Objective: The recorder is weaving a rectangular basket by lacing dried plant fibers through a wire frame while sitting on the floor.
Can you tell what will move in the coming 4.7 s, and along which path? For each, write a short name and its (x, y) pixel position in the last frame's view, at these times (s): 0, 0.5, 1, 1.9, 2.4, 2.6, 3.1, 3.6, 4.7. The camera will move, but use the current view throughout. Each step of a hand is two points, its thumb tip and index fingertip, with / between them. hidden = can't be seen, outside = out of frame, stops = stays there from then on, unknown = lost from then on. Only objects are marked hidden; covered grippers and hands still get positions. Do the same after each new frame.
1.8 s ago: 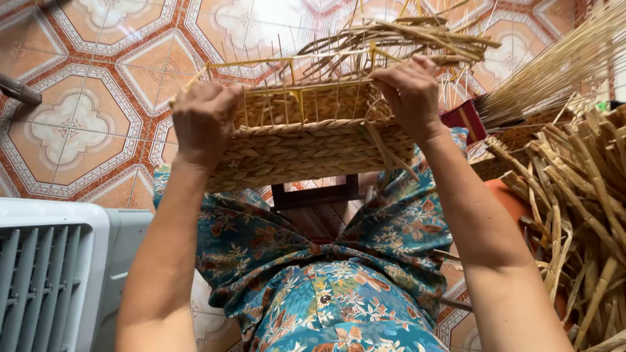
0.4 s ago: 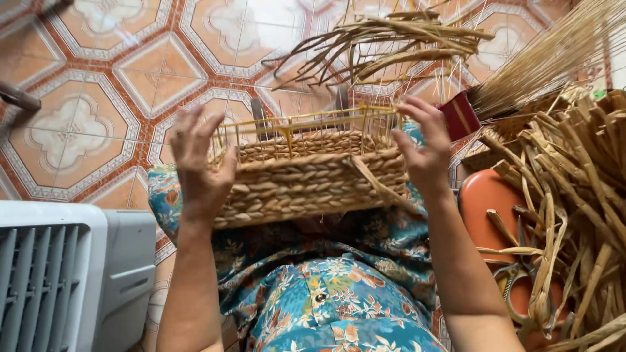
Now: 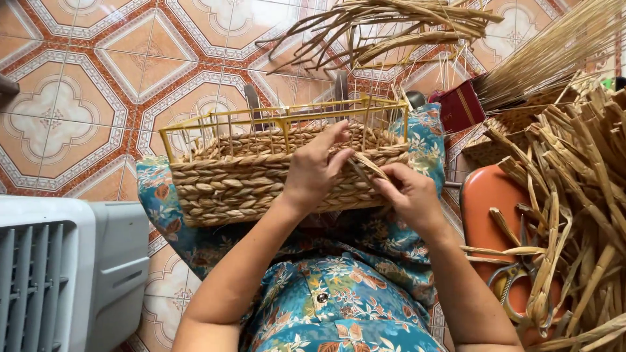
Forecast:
rectangular woven basket with yellow wire frame: (289, 166) (287, 173) (285, 171) (285, 177) (277, 170) (282, 171) (292, 161) (275, 171) (270, 170)
left hand: (353, 149)/(348, 120) (352, 151)/(350, 150) (345, 143)/(344, 139) (357, 163)/(357, 160) (356, 153)/(363, 147) (347, 154)/(352, 143) (344, 154)/(345, 149) (353, 154)/(351, 145) (345, 178)/(341, 177)
right hand: (376, 182)/(378, 172) (467, 187)/(464, 185) (395, 187)/(394, 175) (373, 163)/(372, 150) (413, 167)/(416, 162) (575, 152)/(572, 148) (592, 140)/(603, 137) (586, 151)/(587, 149) (357, 162)/(352, 143)

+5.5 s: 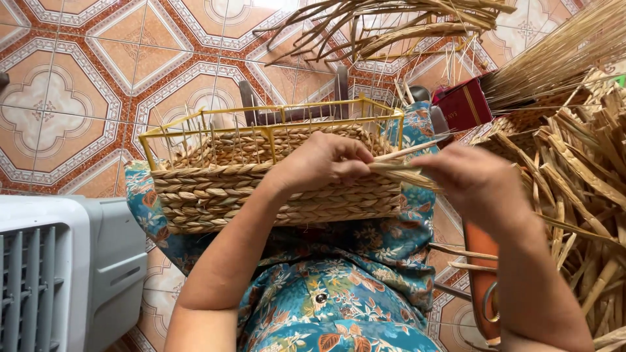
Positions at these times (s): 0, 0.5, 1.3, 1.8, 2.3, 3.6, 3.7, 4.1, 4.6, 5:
long dried fiber strand: (543, 218) (520, 210) (464, 219) (519, 244) (514, 135) (483, 179) (528, 174) (535, 173) (509, 180) (511, 201)
left hand: (365, 162)/(372, 162) (359, 157)/(357, 152) (374, 149)/(377, 150) (359, 152)/(360, 116) (381, 155)/(377, 151) (364, 132)/(365, 131) (387, 142)/(387, 126) (393, 136)/(393, 139) (404, 154)/(390, 158) (397, 143)/(388, 144)
right hand: (414, 178)/(413, 164) (374, 148)/(371, 126) (421, 162)/(416, 156) (400, 203)/(407, 183) (407, 164)/(402, 154) (461, 145)/(454, 139) (432, 156)/(431, 154) (415, 161)/(417, 154) (408, 138)/(407, 136) (404, 140)/(403, 127)

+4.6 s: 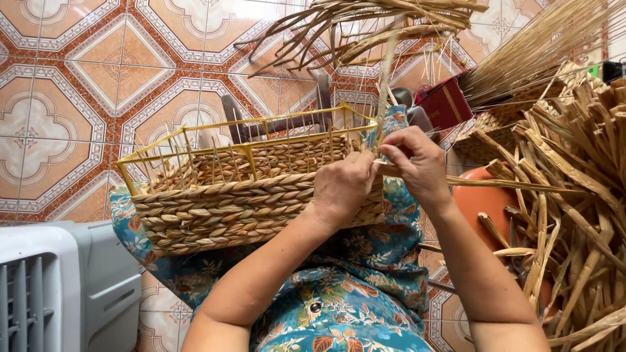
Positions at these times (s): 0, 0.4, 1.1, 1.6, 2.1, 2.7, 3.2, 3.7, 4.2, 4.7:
rectangular woven basket with yellow wire frame: (254, 184) (253, 186) (255, 183) (252, 184) (252, 183) (265, 175) (318, 178) (305, 178) (283, 160) (296, 183)
long dried fiber strand: (484, 183) (488, 203) (477, 220) (484, 218) (511, 195) (443, 181) (363, 163) (354, 222) (373, 182) (362, 231)
left hand: (382, 162)/(369, 166) (376, 151)/(367, 151) (368, 154)/(371, 148) (370, 153)/(374, 145) (366, 148)/(372, 145) (391, 141)/(388, 125) (286, 172)/(281, 169) (221, 223)/(217, 209) (211, 220)/(206, 203) (214, 245)/(223, 227)
right hand: (385, 146)/(385, 143) (382, 148)/(381, 134) (407, 143)/(403, 135) (416, 179)/(407, 175) (400, 168)/(395, 153) (399, 138)/(404, 129) (429, 128)/(418, 133) (393, 182)/(390, 156) (387, 164)/(389, 144) (391, 177)/(383, 163)

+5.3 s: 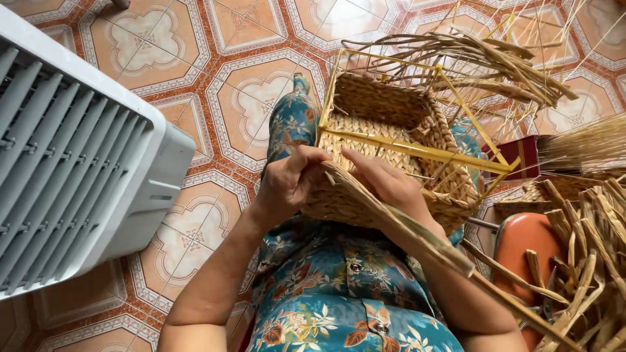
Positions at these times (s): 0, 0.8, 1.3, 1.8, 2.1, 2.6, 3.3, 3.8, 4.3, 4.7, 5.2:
long dried fiber strand: (450, 259) (386, 275) (392, 207) (448, 237) (483, 269) (497, 289) (413, 210) (407, 198) (474, 204) (494, 236) (509, 255)
left hand: (322, 165)/(324, 155) (323, 156)/(323, 149) (334, 170)/(339, 161) (335, 161)/(341, 158) (349, 177)/(350, 169) (348, 170)/(353, 165) (332, 168)/(335, 161) (370, 192)/(370, 179) (345, 181)/(351, 170) (362, 183)/(367, 177) (364, 174)/(359, 166)
right hand: (358, 185)/(349, 155) (339, 214)/(331, 202) (391, 210)/(409, 179) (355, 241)/(352, 222) (385, 196)/(379, 168) (389, 202)/(401, 176) (413, 223)/(428, 216) (420, 219)/(419, 208) (376, 174)/(385, 157) (382, 208)/(386, 195) (416, 214)/(425, 206)

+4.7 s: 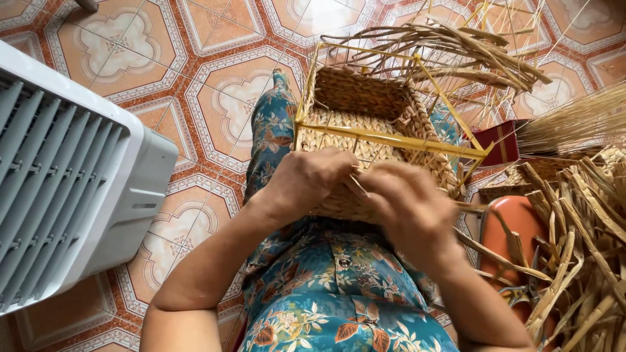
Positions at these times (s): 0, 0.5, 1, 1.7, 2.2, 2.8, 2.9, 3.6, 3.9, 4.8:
long dried fiber strand: (474, 209) (491, 228) (489, 224) (489, 245) (399, 185) (437, 241) (465, 240) (480, 266) (378, 226) (397, 193)
left hand: (346, 169)/(351, 162) (347, 160)/(342, 151) (355, 171)/(354, 164) (379, 204)/(377, 177) (345, 165)/(356, 149) (373, 172)/(370, 153) (372, 173)/(372, 159) (362, 212)/(378, 201) (356, 212)/(369, 190) (362, 211)/(363, 201)
right hand: (366, 190)/(369, 176) (402, 196)/(410, 187) (392, 217)/(379, 207) (394, 191)/(396, 178) (407, 198)/(418, 195) (471, 296)/(469, 255) (510, 314)/(510, 275) (437, 225)/(436, 211) (378, 188)/(374, 169) (402, 113)/(409, 119)

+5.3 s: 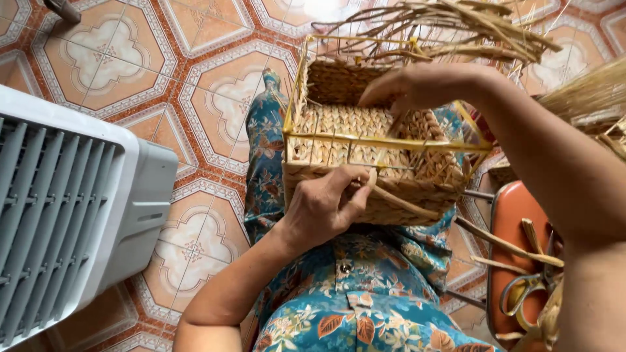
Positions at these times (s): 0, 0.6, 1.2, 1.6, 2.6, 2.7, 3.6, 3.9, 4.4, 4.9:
rectangular woven basket with yellow wire frame: (370, 139) (369, 138) (377, 139) (380, 141) (383, 140) (384, 144) (384, 143) (385, 140) (385, 148) (393, 138)
long dried fiber strand: (393, 127) (418, 109) (426, 105) (437, 138) (513, 226) (484, 248) (442, 198) (505, 241) (519, 257) (446, 223)
left hand: (367, 188)/(362, 172) (392, 188)/(401, 167) (404, 191)/(427, 169) (388, 190)/(387, 186) (363, 191)/(372, 172) (366, 191)/(374, 168) (387, 189)/(405, 176) (390, 177)/(393, 165) (409, 202)/(427, 188) (395, 176)/(399, 165)
right hand: (404, 95)/(380, 91) (447, 155)/(418, 150) (425, 163)/(422, 168) (497, 90)/(486, 89) (505, 234)/(505, 206) (450, 230)/(459, 193) (441, 192)/(442, 172) (408, 181)/(419, 166) (417, 205)/(431, 196) (543, 189)/(539, 182)

